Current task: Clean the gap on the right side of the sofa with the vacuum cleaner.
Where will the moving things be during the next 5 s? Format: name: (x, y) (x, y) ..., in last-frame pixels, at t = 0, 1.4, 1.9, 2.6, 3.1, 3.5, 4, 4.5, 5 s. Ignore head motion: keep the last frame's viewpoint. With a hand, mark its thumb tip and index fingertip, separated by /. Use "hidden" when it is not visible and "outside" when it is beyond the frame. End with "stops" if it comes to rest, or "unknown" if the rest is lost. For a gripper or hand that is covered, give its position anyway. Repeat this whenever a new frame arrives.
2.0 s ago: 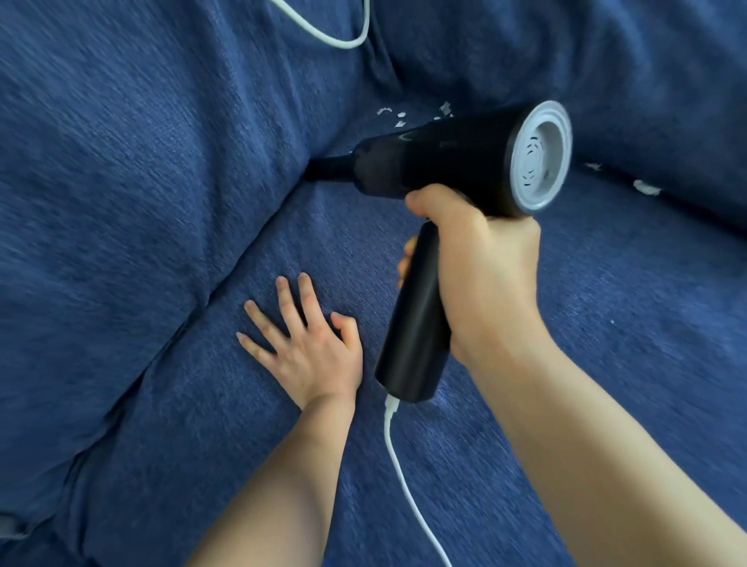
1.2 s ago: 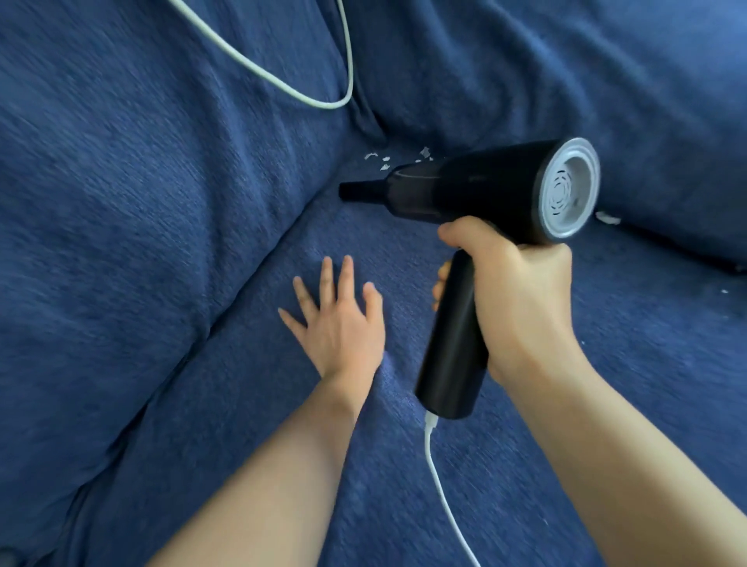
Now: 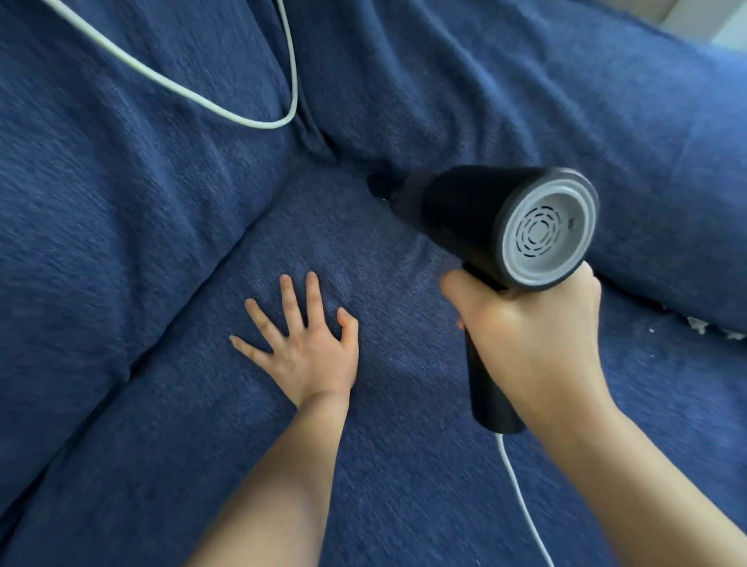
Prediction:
black handheld vacuum cleaner: (479, 216) (552, 399) (571, 393) (686, 510) (707, 519) outside outside outside outside
left hand: (341, 311)/(310, 278) (387, 340)/(338, 305) (391, 350)/(347, 314) (461, 405)/(405, 362) (458, 404)/(408, 361) (541, 466)/(488, 390) (565, 464)/(539, 404) (607, 473)/(575, 414) (624, 490)/(578, 431)
right hand: (457, 276)/(493, 272) (572, 446)/(649, 448) (592, 433)/(646, 424) (723, 563)/outside (745, 566)/outside outside outside outside outside

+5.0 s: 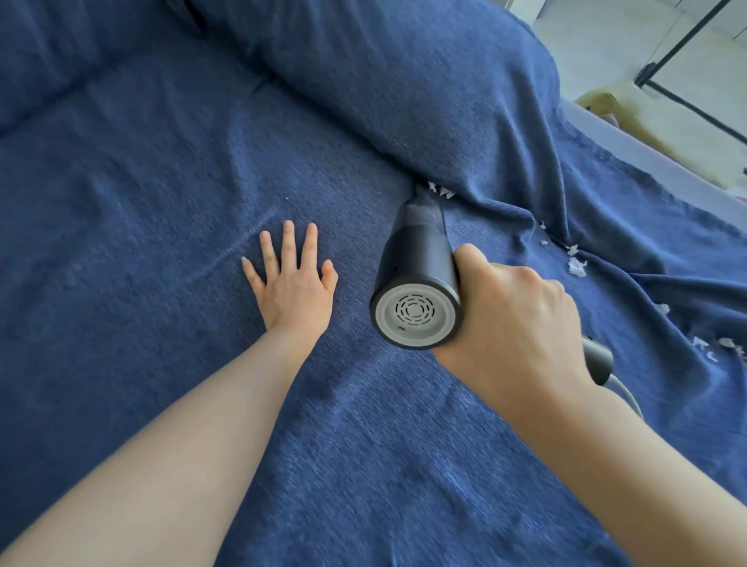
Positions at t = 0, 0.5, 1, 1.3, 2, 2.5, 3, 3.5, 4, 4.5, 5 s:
black handheld vacuum cleaner: (418, 264) (441, 272) (493, 297) (529, 321) (604, 339) (593, 315) (659, 335) (724, 388) outside outside outside
left hand: (324, 259)/(306, 222) (330, 275)/(309, 239) (360, 301)/(328, 263) (410, 301)/(392, 260) (452, 306)/(443, 259) (451, 309)/(442, 263) (524, 328)/(510, 279) (517, 334)/(497, 290) (520, 336)/(513, 292) (593, 356)/(554, 305) (570, 356)/(558, 305)
right hand: (433, 304)/(464, 287) (459, 309)/(487, 291) (510, 335)/(541, 315) (542, 361)/(583, 349) (608, 382)/(662, 384) (602, 355)/(638, 349) (663, 382)/(706, 374) (723, 435)/outside outside outside outside

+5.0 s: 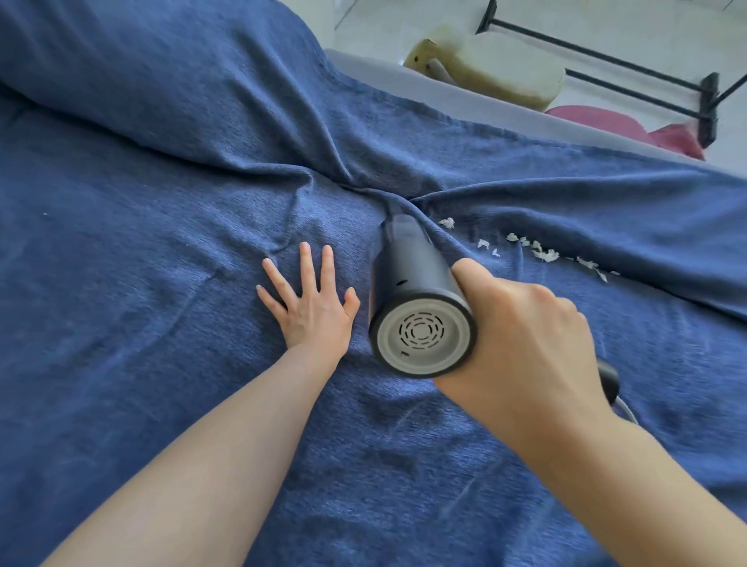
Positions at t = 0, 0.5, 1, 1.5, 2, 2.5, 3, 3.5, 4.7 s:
black handheld vacuum cleaner: (414, 278) (481, 318) (515, 354) (543, 355) (558, 333) (576, 322) (599, 331) (627, 338) (648, 333)
left hand: (352, 289)/(325, 244) (381, 316)/(387, 262) (396, 315)/(381, 272) (395, 312)/(381, 270) (422, 310)/(408, 268) (429, 314)/(419, 277) (456, 313)/(445, 271) (456, 315)/(445, 273) (537, 341)/(512, 283)
right hand: (426, 330)/(466, 310) (494, 363)/(529, 346) (531, 398)/(566, 386) (552, 403)/(596, 394) (574, 381)/(612, 374) (583, 372)/(623, 367) (608, 378)/(651, 378) (632, 387)/(679, 383) (650, 373)/(707, 373)

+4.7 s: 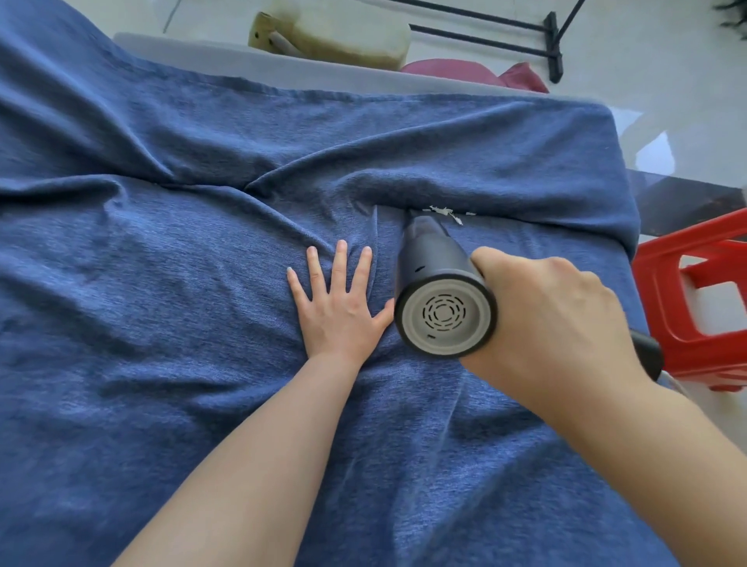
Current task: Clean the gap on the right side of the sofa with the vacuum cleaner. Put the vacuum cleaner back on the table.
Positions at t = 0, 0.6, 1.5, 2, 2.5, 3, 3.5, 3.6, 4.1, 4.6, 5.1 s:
black handheld vacuum cleaner: (437, 267) (476, 267) (524, 271) (551, 275) (556, 288) (657, 321) hidden hidden hidden hidden hidden
left hand: (394, 300)/(366, 248) (395, 295)/(375, 235) (434, 310)/(422, 267) (438, 308)/(421, 267) (434, 304)/(423, 262) (418, 328)/(413, 283) (666, 425)/outside unknown
right hand: (447, 307)/(490, 293) (480, 306)/(527, 294) (529, 305)/(576, 288) (551, 321)/(609, 304) (560, 322)/(610, 308) (646, 377)/(670, 359) unknown

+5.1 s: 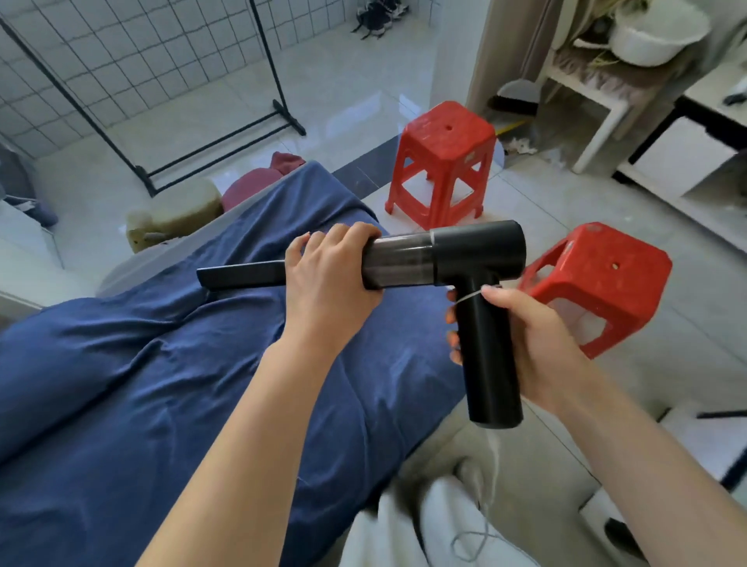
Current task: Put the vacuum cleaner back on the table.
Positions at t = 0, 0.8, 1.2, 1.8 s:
black handheld vacuum cleaner: (447, 262) outside outside outside
left hand: (373, 276)/(373, 236) (711, 488)/outside outside outside
right hand: (474, 291)/(442, 298) outside outside outside

